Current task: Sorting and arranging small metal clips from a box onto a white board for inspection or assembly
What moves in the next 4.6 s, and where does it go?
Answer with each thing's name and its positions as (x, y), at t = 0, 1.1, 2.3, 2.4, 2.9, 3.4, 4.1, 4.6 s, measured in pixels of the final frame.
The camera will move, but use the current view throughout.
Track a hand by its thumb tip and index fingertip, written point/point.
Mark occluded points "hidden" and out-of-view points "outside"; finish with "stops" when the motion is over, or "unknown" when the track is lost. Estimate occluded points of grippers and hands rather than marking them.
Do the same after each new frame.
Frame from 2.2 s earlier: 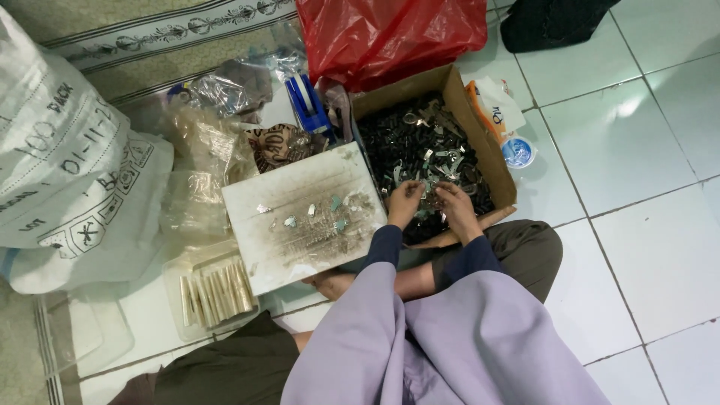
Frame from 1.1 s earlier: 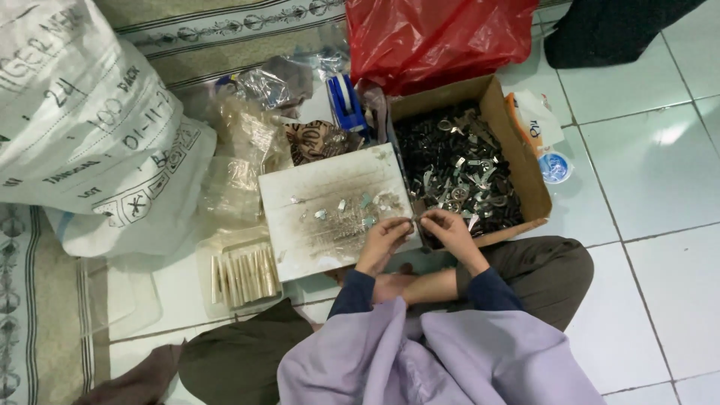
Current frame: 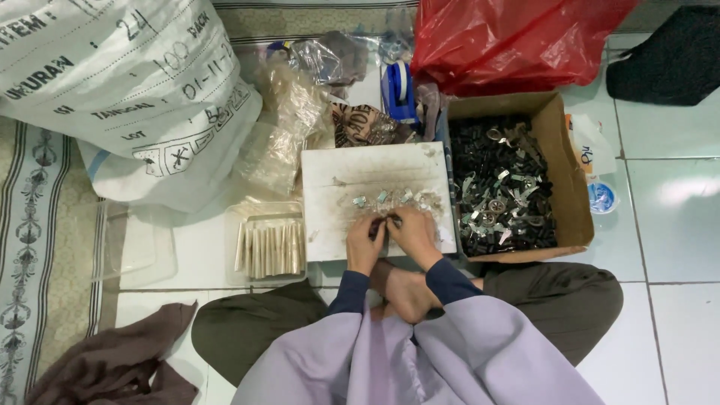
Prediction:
left hand: (384, 221)/(380, 215) (452, 201)/(449, 187) (461, 218)/(460, 222) (463, 217)/(461, 222) (488, 199)/(483, 198) (483, 193)/(478, 194) (496, 201)/(495, 196) (490, 193)/(487, 192)
right hand: (389, 219)/(389, 214) (479, 203)/(481, 198) (477, 229)/(470, 230) (477, 229)/(472, 227) (494, 209)/(490, 206) (498, 206)/(497, 199) (501, 200)/(500, 197) (505, 201)/(504, 197)

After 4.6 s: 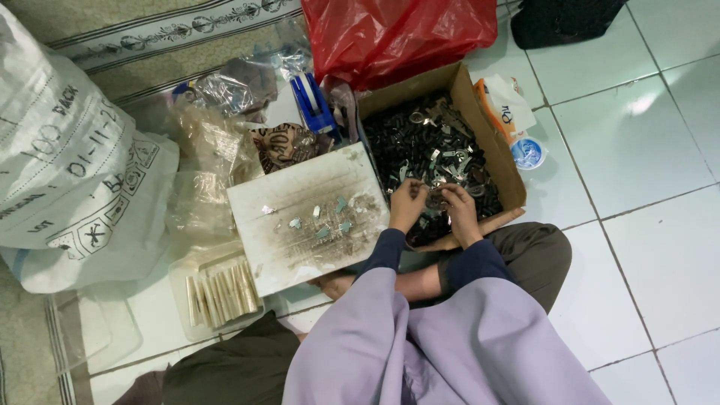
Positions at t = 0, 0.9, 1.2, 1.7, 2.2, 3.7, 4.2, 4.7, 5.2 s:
small silver metal clip: (434, 194) (433, 192) (419, 213) (383, 226) (306, 242) (298, 239) (301, 234) stops
left hand: (424, 186)/(422, 185) (432, 194)/(432, 185) (418, 217)/(417, 204) (377, 231)/(375, 222) (305, 241)/(301, 244) (301, 236)/(289, 229) (429, 206)/(430, 183) (420, 210)/(421, 194) (412, 208)/(413, 200)
right hand: (442, 188)/(441, 184) (433, 196)/(429, 193) (421, 218)/(418, 218) (386, 230)/(384, 225) (345, 250)/(345, 244) (397, 197)/(401, 189) (425, 207)/(422, 196) (423, 210)/(418, 204) (417, 208)/(418, 199)

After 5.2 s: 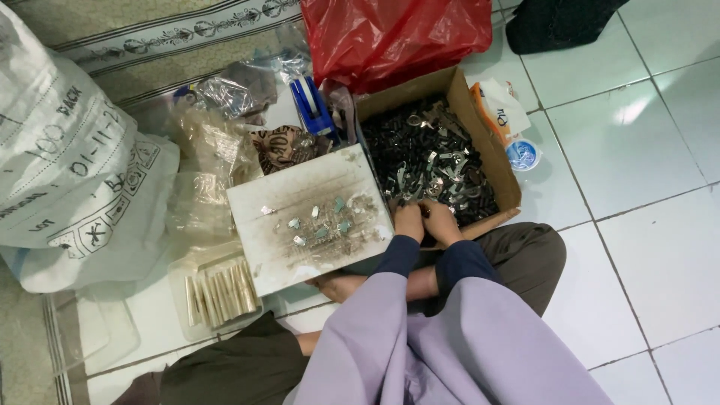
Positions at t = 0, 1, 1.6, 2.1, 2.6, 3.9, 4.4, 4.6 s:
small silver metal clip: hidden (424, 195) (431, 194) (432, 195) (434, 192) (358, 246) stops
left hand: (412, 215)/(413, 207) (420, 191)/(412, 183) (423, 193)/(419, 180) (426, 192)/(422, 184) (433, 196)/(422, 182) (353, 256)/(347, 248) (344, 246)/(339, 239) (391, 218)/(389, 203)
right hand: (417, 215)/(418, 206) (426, 199)/(427, 194) (439, 192)/(439, 190) (438, 198)/(437, 191) (443, 197)/(439, 187) (361, 249)/(366, 245) (383, 224)/(385, 220) (418, 203)/(422, 195)

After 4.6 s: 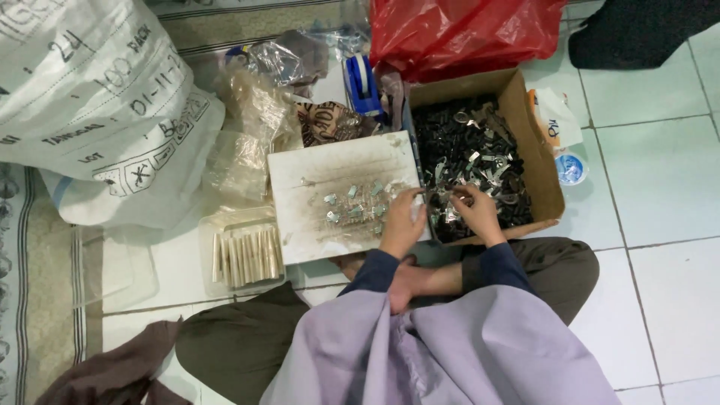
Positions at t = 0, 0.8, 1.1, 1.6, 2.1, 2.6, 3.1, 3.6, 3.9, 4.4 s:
small silver metal clip: hidden hidden hidden hidden hidden (462, 188) (462, 188) (475, 184) (462, 193) (384, 232)
left hand: (424, 205)/(424, 190) (444, 211)/(443, 208) (443, 210)/(443, 208) (446, 208)/(443, 205) (448, 207)/(443, 208) (463, 179)/(461, 177) (477, 189)/(469, 182) (473, 187)/(471, 182) (458, 190)/(461, 181) (381, 239)/(381, 225)
right hand: (451, 196)/(454, 188) (463, 214)/(457, 202) (463, 213)/(458, 200) (460, 205)/(455, 198) (459, 197)/(459, 194) (463, 192)/(461, 185) (474, 182)/(475, 177) (480, 186)/(482, 177) (465, 198)/(469, 188) (389, 239)/(390, 233)

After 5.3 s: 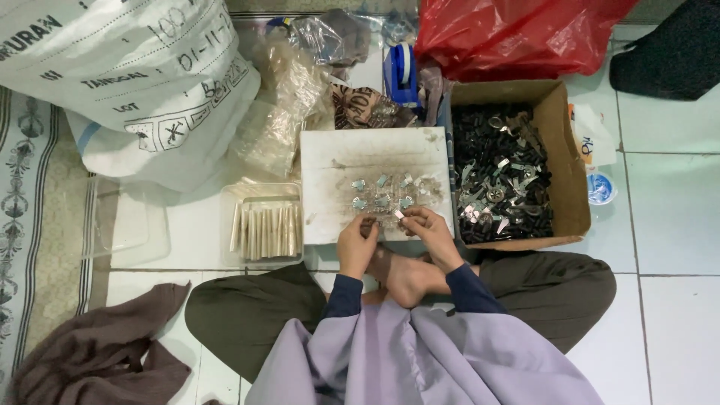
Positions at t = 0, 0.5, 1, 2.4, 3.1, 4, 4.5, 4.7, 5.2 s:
small silver metal clip: (398, 214) (393, 219) (393, 229) (387, 221) (381, 220) stops
small silver metal clip: hidden hidden hidden hidden hidden hidden (488, 195) (490, 194) (400, 222)
left hand: (375, 224)/(374, 219) (389, 223)/(390, 218) (394, 232)/(392, 218) (356, 224)/(355, 217) (447, 214)/(449, 209) (463, 209)/(464, 211) (483, 199)/(487, 183) (490, 198)/(493, 181) (399, 224)/(399, 218)
right hand: (403, 221)/(402, 211) (397, 225)/(396, 212) (395, 238)/(397, 221) (390, 220)/(388, 219) (463, 201)/(466, 191) (486, 214)/(480, 203) (490, 198)/(488, 195) (492, 201)/(493, 194) (405, 222)/(406, 217)

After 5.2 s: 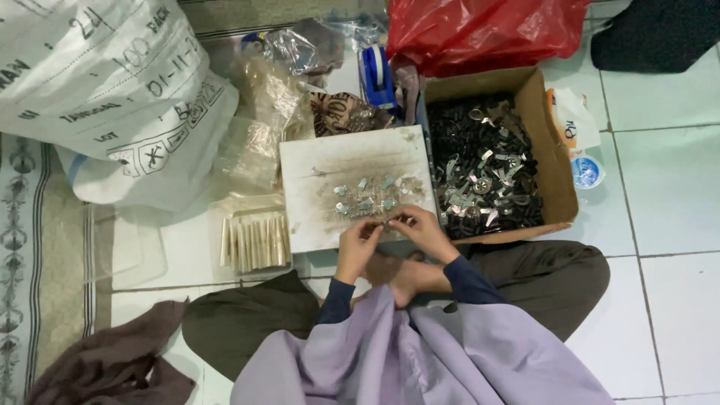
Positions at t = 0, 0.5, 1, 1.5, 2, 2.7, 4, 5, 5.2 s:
small silver metal clip: (385, 224) (344, 227) stops
left hand: (382, 226)/(382, 220) (336, 232)/(323, 221) (328, 232)/(323, 226) (341, 229)/(333, 224) (341, 232)/(331, 226) (475, 198)/(474, 181) (448, 203)/(448, 203) (469, 176)/(468, 177) (473, 175)/(472, 172)
right hand: (387, 224)/(389, 219) (342, 229)/(349, 221) (343, 226)/(348, 222) (351, 227)/(351, 222) (353, 231)/(351, 223) (465, 204)/(472, 198) (465, 201)/(461, 193) (480, 179)/(478, 179) (480, 181)/(478, 180)

